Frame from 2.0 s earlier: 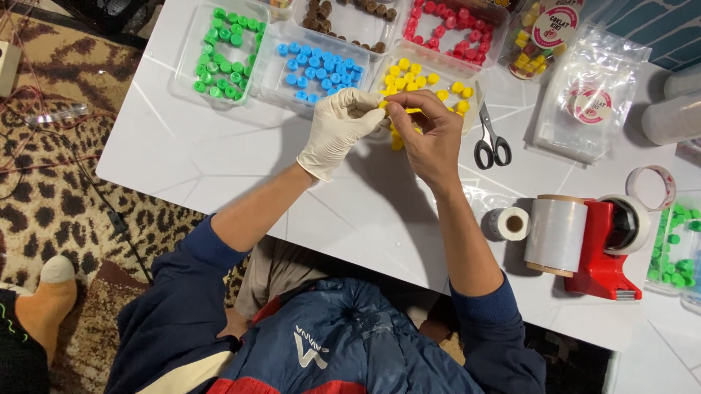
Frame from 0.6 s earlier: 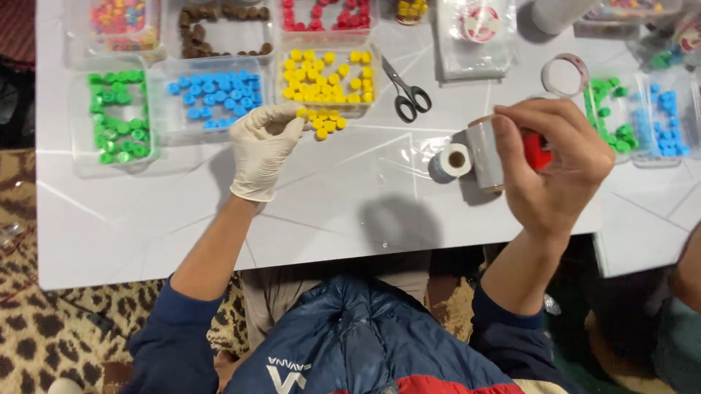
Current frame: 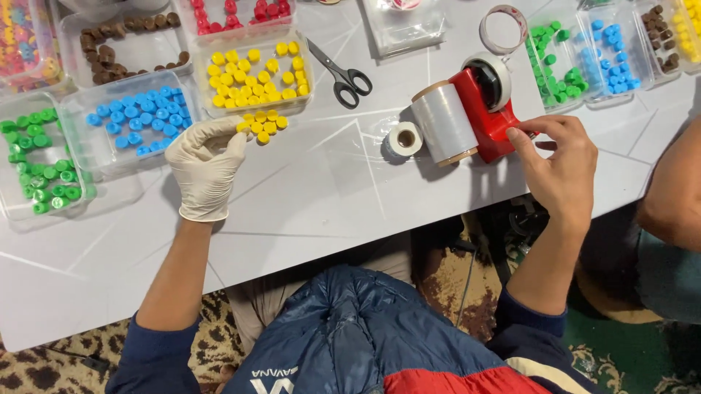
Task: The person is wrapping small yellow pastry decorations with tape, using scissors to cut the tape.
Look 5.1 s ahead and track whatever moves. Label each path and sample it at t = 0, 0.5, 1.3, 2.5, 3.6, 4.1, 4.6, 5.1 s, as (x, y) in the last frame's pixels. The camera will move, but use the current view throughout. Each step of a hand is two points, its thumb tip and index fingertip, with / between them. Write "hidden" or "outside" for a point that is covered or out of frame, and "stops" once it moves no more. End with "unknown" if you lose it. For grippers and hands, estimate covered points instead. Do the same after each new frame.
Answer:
strip of clear tape: hidden hidden (528, 142) (526, 145) (466, 161) (240, 131) (242, 132) (250, 136)
right hand: (513, 129)/(518, 125) (526, 120)/(527, 125) (532, 140)/(530, 146) (530, 136)/(523, 149) (472, 155)/(472, 159) (247, 139)/(240, 117) (243, 136)/(250, 112) (249, 138)/(247, 126)

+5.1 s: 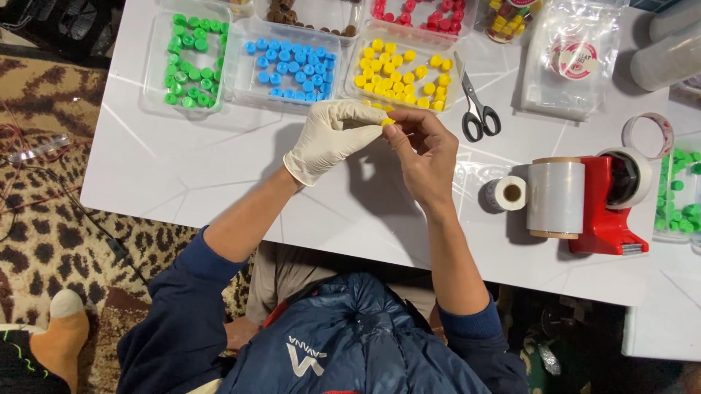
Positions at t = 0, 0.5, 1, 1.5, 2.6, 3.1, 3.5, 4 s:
left hand: (390, 131)/(390, 115) (392, 134)/(388, 120) (385, 124)/(376, 125) (381, 116)/(377, 121) (381, 112)/(369, 96) (382, 115)/(366, 105) (387, 114)/(367, 113) (379, 109)/(380, 97)
right hand: (388, 125)/(391, 113) (388, 127)/(391, 118) (381, 132)/(384, 121) (378, 137)/(380, 118) (381, 131)/(383, 111) (381, 132)/(383, 115) (380, 133)/(384, 119) (390, 131)/(399, 122)

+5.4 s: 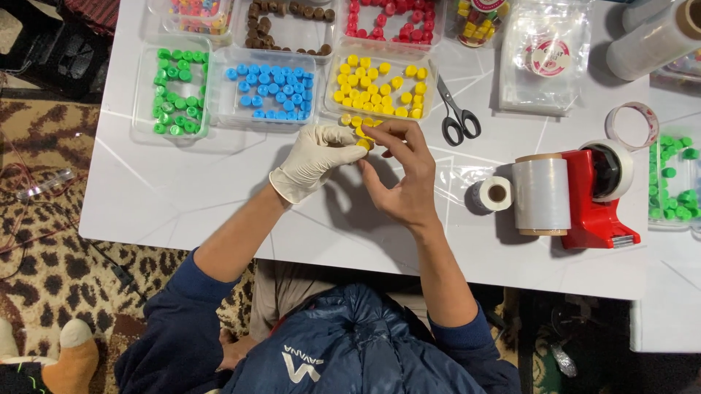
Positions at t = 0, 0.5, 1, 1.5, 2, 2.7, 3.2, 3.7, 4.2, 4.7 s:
small yellow pastry decoration: (364, 144) (365, 146) (364, 151) (367, 150) (367, 146) (368, 143) (370, 141) (364, 140) (354, 129) (353, 122)
left hand: (372, 152)/(367, 142) (375, 146)/(372, 142) (370, 153)/(366, 153) (372, 148)/(379, 146) (367, 141)/(368, 141) (367, 142)/(369, 141) (369, 140)/(376, 128) (363, 135)/(373, 118) (350, 126)/(358, 114) (347, 122)/(352, 111)
right hand: (363, 159)/(365, 126) (368, 150)/(363, 136) (361, 154)/(365, 132) (368, 152)/(365, 139) (362, 152)/(369, 129) (366, 146)/(368, 132) (362, 148)/(368, 130) (360, 148)/(368, 124) (456, 131)/(456, 118) (462, 136)/(467, 113)

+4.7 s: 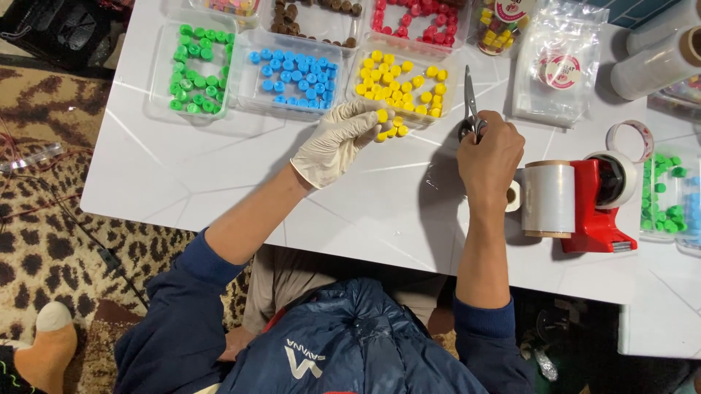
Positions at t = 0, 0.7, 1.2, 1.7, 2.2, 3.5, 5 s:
small yellow pastry decoration: (382, 115) (379, 111) (377, 112) (376, 113) (377, 111) (395, 137) (395, 138)
black-handled scissors: (471, 113) (415, 139) (405, 148) (407, 150) (459, 126) (474, 121) (474, 121)
left hand: (377, 114)/(382, 104) (372, 114)/(380, 104) (369, 110)/(379, 104) (371, 108)/(380, 104) (371, 110)/(380, 102) (396, 136)/(395, 112) (400, 140)/(402, 110)
right hand: (477, 139)/(484, 117) (422, 171)/(429, 139) (417, 175)/(417, 146) (421, 177)/(416, 151) (464, 154)/(468, 129) (393, 139)/(397, 121) (396, 139)/(396, 129)

